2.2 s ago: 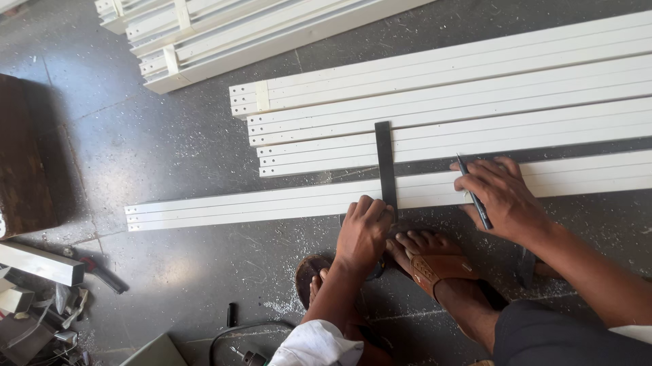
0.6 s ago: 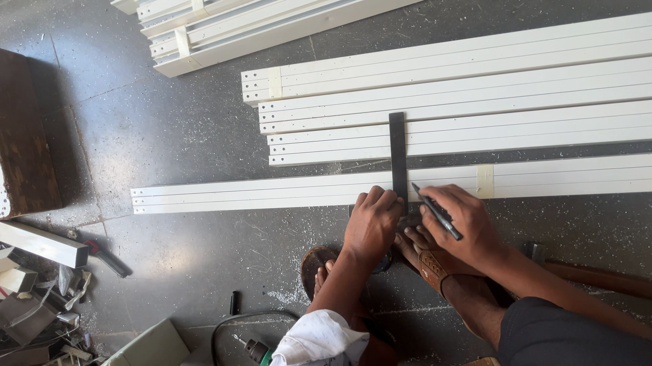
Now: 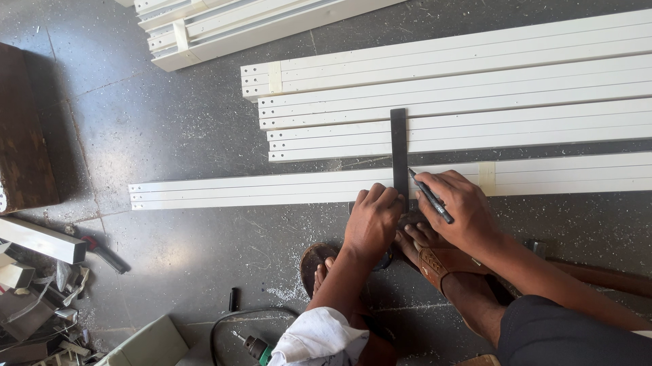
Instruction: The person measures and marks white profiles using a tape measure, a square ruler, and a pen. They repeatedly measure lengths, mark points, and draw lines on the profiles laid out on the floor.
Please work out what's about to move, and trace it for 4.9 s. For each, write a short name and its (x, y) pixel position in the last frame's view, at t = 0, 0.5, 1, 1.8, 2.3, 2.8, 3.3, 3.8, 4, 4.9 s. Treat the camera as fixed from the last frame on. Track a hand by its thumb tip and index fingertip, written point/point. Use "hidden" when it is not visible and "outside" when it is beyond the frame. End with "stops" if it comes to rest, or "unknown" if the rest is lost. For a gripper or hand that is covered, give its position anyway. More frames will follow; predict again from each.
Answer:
metal try square: (400, 169) (397, 170) (299, 234) stops
dark marker pen: (432, 197) (450, 229) (458, 235) (455, 242) (435, 246) (436, 242) (439, 241) (446, 239) (444, 241) hidden
black pen cap: (234, 299) (234, 299) (234, 299) (227, 285) (374, 219) (381, 225) (395, 237) (409, 250) (406, 267) hidden
taped bundle of white profiles: (414, 182) (414, 182) (414, 182) (414, 182) (414, 182) (414, 182) (414, 182) (414, 182) (414, 182) (415, 195)
left hand: (394, 210)/(399, 202) (391, 212)/(395, 204) (301, 237)/(288, 241) (246, 279)/(237, 276) (357, 211)/(358, 203) (375, 223)/(385, 217) (390, 210)/(405, 214) (347, 194)/(382, 193) (360, 197)/(419, 201) (297, 224)/(300, 187)
right hand: (419, 197)/(419, 178) (430, 230)/(429, 214) (438, 235)/(433, 216) (430, 246)/(422, 227) (416, 250)/(411, 235) (421, 247)/(415, 232) (413, 248)/(414, 239) (423, 253)/(424, 253) (426, 251)/(433, 255) (491, 213)/(490, 172)

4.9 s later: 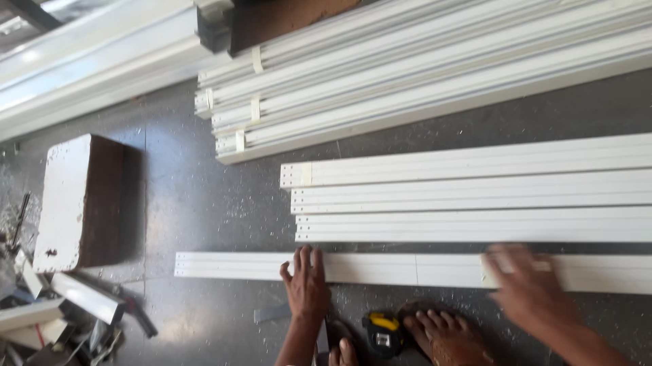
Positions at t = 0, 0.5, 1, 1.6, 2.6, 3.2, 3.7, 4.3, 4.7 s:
taped bundle of white profiles: (417, 269) (438, 193) (495, 119) (489, 121) (500, 119) (499, 125) (496, 134) stops
taped bundle of white profiles: (494, 225) (494, 225) (494, 225) (494, 225) (506, 232) (501, 234) (503, 237) (512, 249) (501, 260)
taped bundle of white profiles: (491, 194) (491, 194) (491, 194) (491, 194) (501, 197) (496, 199) (507, 211) stops
taped bundle of white profiles: (487, 161) (487, 161) (487, 161) (487, 161) (499, 154) (495, 161) (504, 173) stops
left hand: (309, 287)/(316, 252) (320, 218)/(310, 184) (378, 152)/(369, 116) (341, 162)/(295, 135) (252, 146)/(255, 155) (258, 162)/(259, 169) (275, 231)/(263, 222) (271, 251)/(267, 245) (272, 268)/(265, 255)
right hand: (492, 295)/(488, 255) (511, 214)/(503, 168) (568, 124)/(550, 92) (528, 161)/(533, 119) (493, 243)/(512, 191) (493, 244)/(514, 192) (490, 264)/(512, 193) outside/(489, 322) (441, 350)/(440, 315)

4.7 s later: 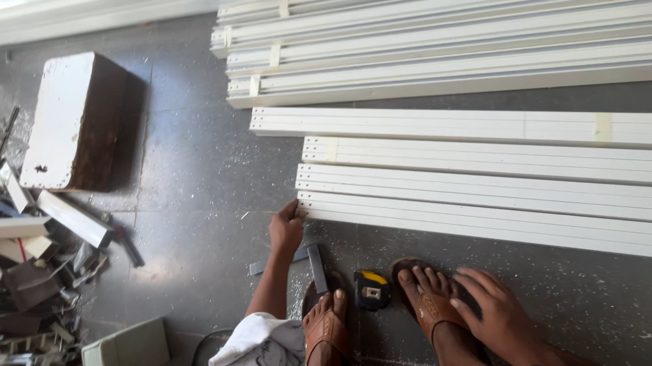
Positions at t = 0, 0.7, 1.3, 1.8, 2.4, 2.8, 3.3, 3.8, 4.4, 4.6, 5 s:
taped bundle of white profiles: (530, 228) (531, 225) (531, 250) (506, 254) (508, 249) (510, 250) (515, 253) (488, 254) (495, 255) stops
left hand: (301, 211)/(295, 199) (337, 219)/(318, 203) (292, 203)/(275, 196) (268, 197)/(256, 189) (257, 199)/(247, 191) (260, 205)/(251, 196) (263, 205)/(252, 194) (254, 223)/(243, 212) (257, 217)/(246, 206) (258, 216)/(247, 205) (258, 209)/(245, 204)
right hand: (456, 303)/(457, 275) (464, 263)/(471, 231) (450, 252)/(457, 220) (491, 271)/(509, 226) (493, 268)/(508, 227) (495, 268)/(510, 225) outside (406, 290)/(414, 276) (410, 283)/(427, 273) stops

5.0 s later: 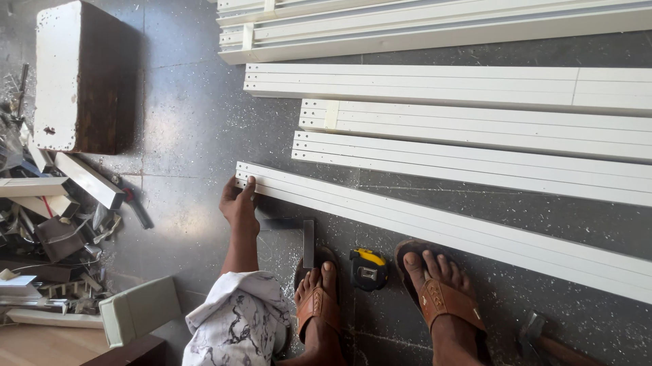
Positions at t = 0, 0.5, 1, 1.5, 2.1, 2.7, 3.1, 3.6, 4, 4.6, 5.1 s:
yellow and black tape measure: (368, 269) (368, 269) (368, 269) (368, 269) (368, 269) (368, 269) (368, 269) (387, 305) (414, 283) (499, 304) (491, 316)
left hand: (252, 182)/(241, 176) (248, 185)/(238, 179) (248, 181)/(237, 175) (253, 174)/(231, 169) (257, 170)/(241, 166) (246, 173)/(226, 174) (377, 256)/(342, 248) (387, 297)/(361, 279) (399, 275)/(385, 258) (422, 285)/(426, 271) (463, 318)/(459, 295)
right hand: (409, 263)/(431, 252) (410, 264)/(433, 255) (408, 262)/(432, 253) (408, 262)/(430, 253) (409, 262)/(431, 252) (410, 263)/(433, 253) (462, 306)/(461, 268) (400, 339)/(388, 281) (407, 313)/(405, 268) (498, 335)/(482, 280) (472, 332)/(467, 295)

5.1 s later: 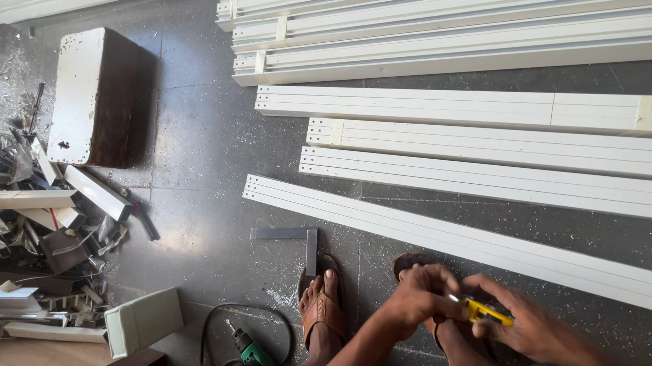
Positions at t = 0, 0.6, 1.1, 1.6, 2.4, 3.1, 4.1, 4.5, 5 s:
yellow and black tape measure: (485, 312) (523, 300) (555, 290) (550, 287) (507, 266) outside outside outside outside
taped bundle of white profiles: (494, 249) (494, 249) (494, 249) (494, 249) (427, 228) (353, 191) (401, 181) stops
left hand: (459, 311)/(455, 291) (274, 207)/(268, 201) (297, 210)/(303, 216) (297, 209)/(300, 215) (325, 219)/(347, 195) (273, 202)/(285, 175) (257, 199)/(241, 203) (267, 195)/(262, 204) (268, 193)/(266, 201)
right hand: (468, 325)/(462, 293) (402, 274)/(418, 266) (544, 284)/(545, 276) (536, 281)/(540, 277) (497, 272)/(501, 268) outside outside outside outside

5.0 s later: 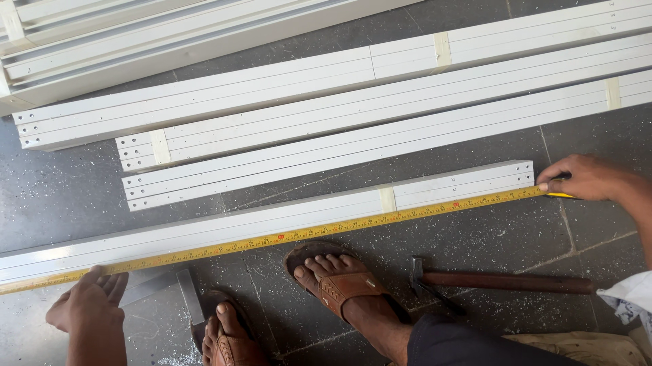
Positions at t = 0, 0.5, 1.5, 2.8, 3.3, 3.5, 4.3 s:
dark marker pen: hidden hidden hidden hidden (347, 260) (344, 298) (318, 284)
black pen cap: hidden hidden hidden hidden (321, 238) (314, 249) (289, 291)
left hand: (94, 269)/(97, 278) (98, 267)/(96, 279) (97, 264)/(102, 277) (132, 211)/(136, 206) (135, 278)/(120, 284) (157, 306)/(144, 306) (186, 317)/(182, 286)
right hand: (544, 188)/(540, 184) (545, 187)/(547, 173) (540, 191)/(542, 180) (424, 297)/(428, 296) (345, 280)/(329, 264) (323, 313)/(313, 309) (312, 293)/(300, 293)

